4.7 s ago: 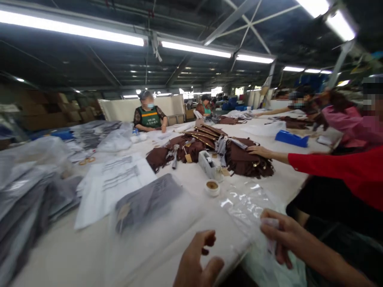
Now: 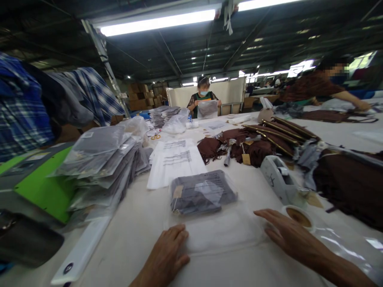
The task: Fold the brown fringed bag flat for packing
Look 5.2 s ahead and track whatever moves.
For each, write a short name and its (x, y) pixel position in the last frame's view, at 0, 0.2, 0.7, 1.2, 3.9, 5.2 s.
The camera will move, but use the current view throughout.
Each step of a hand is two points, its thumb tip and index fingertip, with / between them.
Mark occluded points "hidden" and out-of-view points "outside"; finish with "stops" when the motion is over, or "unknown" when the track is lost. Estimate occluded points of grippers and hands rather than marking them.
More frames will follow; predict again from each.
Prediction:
translucent plastic package with folded bag: (206, 206) (205, 204) (208, 203) (206, 201) (203, 199) (200, 198)
left hand: (180, 259)/(189, 237) (177, 255)/(187, 246) (170, 255)/(179, 241) (160, 254)/(169, 237) (219, 227)/(219, 203) (213, 214)/(209, 199)
right hand: (266, 225)/(253, 211) (268, 230)/(248, 217) (265, 229)/(254, 220) (256, 215)/(247, 210) (283, 193)/(286, 202) (297, 178)/(307, 189)

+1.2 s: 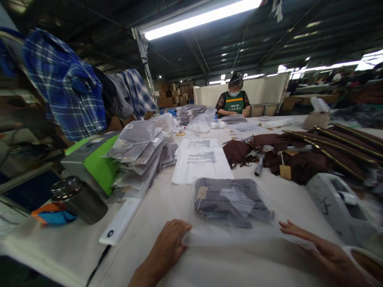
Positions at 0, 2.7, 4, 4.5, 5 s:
translucent plastic package with folded bag: (232, 209) (228, 205) (224, 203) (223, 203) (230, 206)
left hand: (182, 248)/(191, 234) (245, 241)/(247, 215) (238, 225)/(235, 207) (236, 222)/(233, 212) (251, 235)/(238, 215)
right hand: (300, 244)/(284, 233) (350, 228)/(354, 241) (375, 213)/outside (369, 200)/(373, 212) (360, 232)/(362, 240)

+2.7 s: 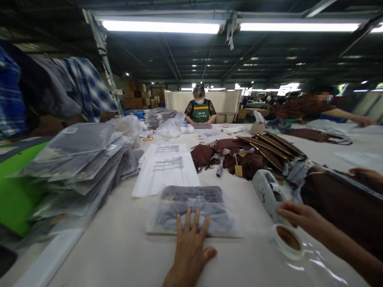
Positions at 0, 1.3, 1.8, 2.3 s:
left hand: (208, 245)/(210, 218) (202, 230)/(199, 213) (200, 227)/(198, 218) (212, 237)/(202, 220)
right hand: (276, 212)/(278, 221) (288, 196)/(297, 207) (285, 187)/(287, 195) (280, 213)/(283, 218)

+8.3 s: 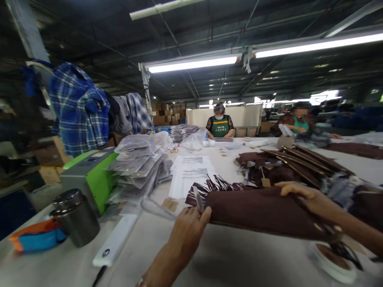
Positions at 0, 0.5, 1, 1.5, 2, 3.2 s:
brown fringed bag: (260, 209) (248, 236) (245, 236) (247, 240) (235, 243) (247, 247)
left hand: (198, 223)/(207, 211) outside/(204, 254) (182, 244)/(184, 229) (182, 253)/(181, 236) (191, 244)/(183, 226) (201, 232)/(199, 223)

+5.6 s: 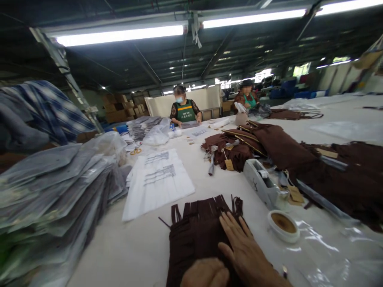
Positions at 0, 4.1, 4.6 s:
brown fringed bag: (203, 243) (215, 271) (223, 274)

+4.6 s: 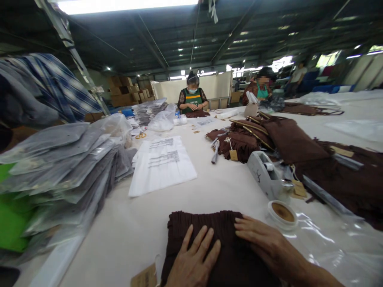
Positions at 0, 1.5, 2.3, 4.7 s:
brown fringed bag: (218, 249) (218, 246) (216, 256) (225, 257)
left hand: (215, 269)/(220, 243) (175, 265)/(185, 240) (179, 272)/(186, 263) (187, 241)/(197, 232)
right hand: (247, 242)/(233, 237) (195, 269)/(180, 230) (193, 248)/(181, 234) unknown

